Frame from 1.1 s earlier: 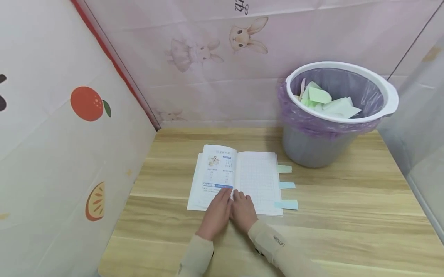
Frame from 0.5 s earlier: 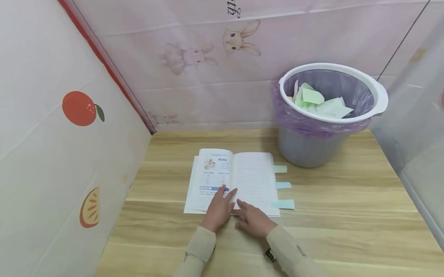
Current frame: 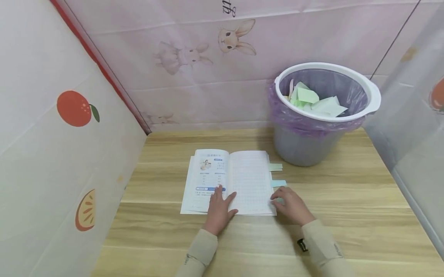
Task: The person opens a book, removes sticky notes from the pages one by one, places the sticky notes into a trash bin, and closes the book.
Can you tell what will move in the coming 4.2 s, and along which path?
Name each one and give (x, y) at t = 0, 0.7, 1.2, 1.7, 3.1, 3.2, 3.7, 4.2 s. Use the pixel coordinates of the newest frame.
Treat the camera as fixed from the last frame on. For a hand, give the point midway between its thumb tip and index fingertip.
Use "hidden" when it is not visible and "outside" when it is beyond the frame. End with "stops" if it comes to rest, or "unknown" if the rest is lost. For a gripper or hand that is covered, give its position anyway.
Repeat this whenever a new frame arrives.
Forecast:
blue sticky tab: (277, 202) (274, 201) (274, 200) (273, 200) (307, 148) (316, 136) (338, 94) hidden
right hand: (266, 203) (273, 200) (273, 199) (274, 199) (314, 154) (324, 141) (345, 95) (335, 104)

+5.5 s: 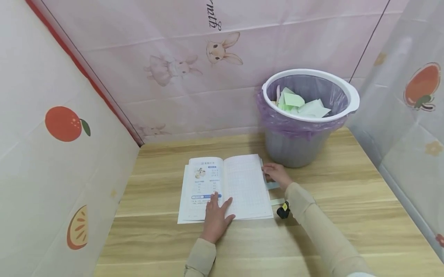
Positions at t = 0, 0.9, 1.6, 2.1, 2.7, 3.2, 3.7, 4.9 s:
left hand: (230, 207) (225, 206) (203, 208) (220, 206) (224, 201) (230, 207) stops
right hand: (260, 167) (255, 196) (220, 200) (215, 209) (223, 213) (239, 213) (268, 190) (267, 187)

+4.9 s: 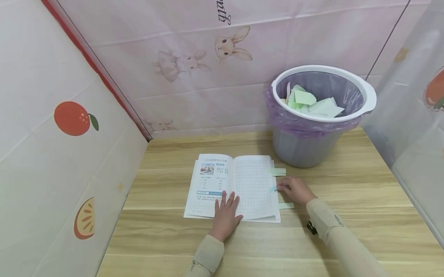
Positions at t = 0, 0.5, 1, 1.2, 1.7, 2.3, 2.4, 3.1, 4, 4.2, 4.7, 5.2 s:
blue sticky tab: (275, 189) (275, 186) (274, 186) (273, 186) (274, 163) (325, 97) (326, 98) hidden hidden hidden hidden hidden
right hand: (274, 187) (273, 186) (269, 183) (269, 182) (278, 162) (329, 100) (329, 100) (284, 160) (270, 171) (270, 170) (272, 169) (273, 167)

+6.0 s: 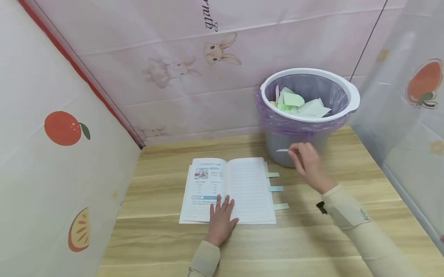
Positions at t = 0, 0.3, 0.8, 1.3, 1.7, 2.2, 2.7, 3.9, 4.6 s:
green sticky tab: (283, 150) (304, 117) (307, 105) hidden hidden hidden hidden hidden hidden
right hand: (286, 151) (307, 120) (307, 104) (294, 128) (274, 172) (267, 185) (264, 191) (223, 213) (223, 213)

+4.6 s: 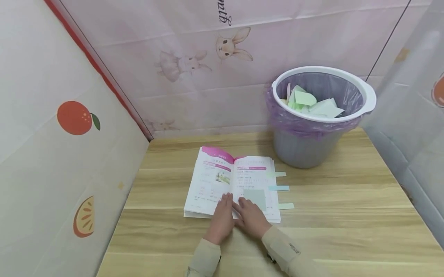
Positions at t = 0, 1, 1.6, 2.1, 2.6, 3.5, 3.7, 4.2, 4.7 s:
square gray-green sticky note: (255, 199) (252, 199) (248, 194) (250, 192) (254, 191) (268, 186) (271, 185) (279, 183) (308, 137)
right hand: (228, 210) (254, 206) (248, 201) (254, 197) (259, 195) (272, 188) (274, 186) (280, 186) (316, 142)

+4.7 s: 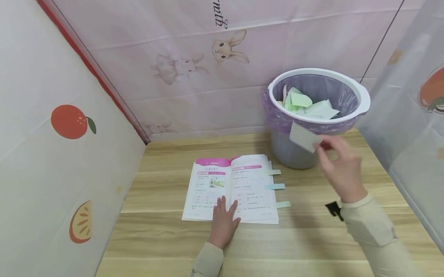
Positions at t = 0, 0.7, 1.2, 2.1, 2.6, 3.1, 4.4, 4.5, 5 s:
square gray-green sticky note: (305, 138) (313, 94) (315, 104) hidden hidden hidden hidden hidden hidden
blue sticky tab: (275, 186) (275, 186) (275, 186) (273, 187) (272, 187) (271, 186) (269, 183) (269, 183) (272, 176)
right hand: (312, 143) (320, 97) (317, 101) (274, 187) (271, 188) (271, 186) (271, 178) (271, 178) (276, 174)

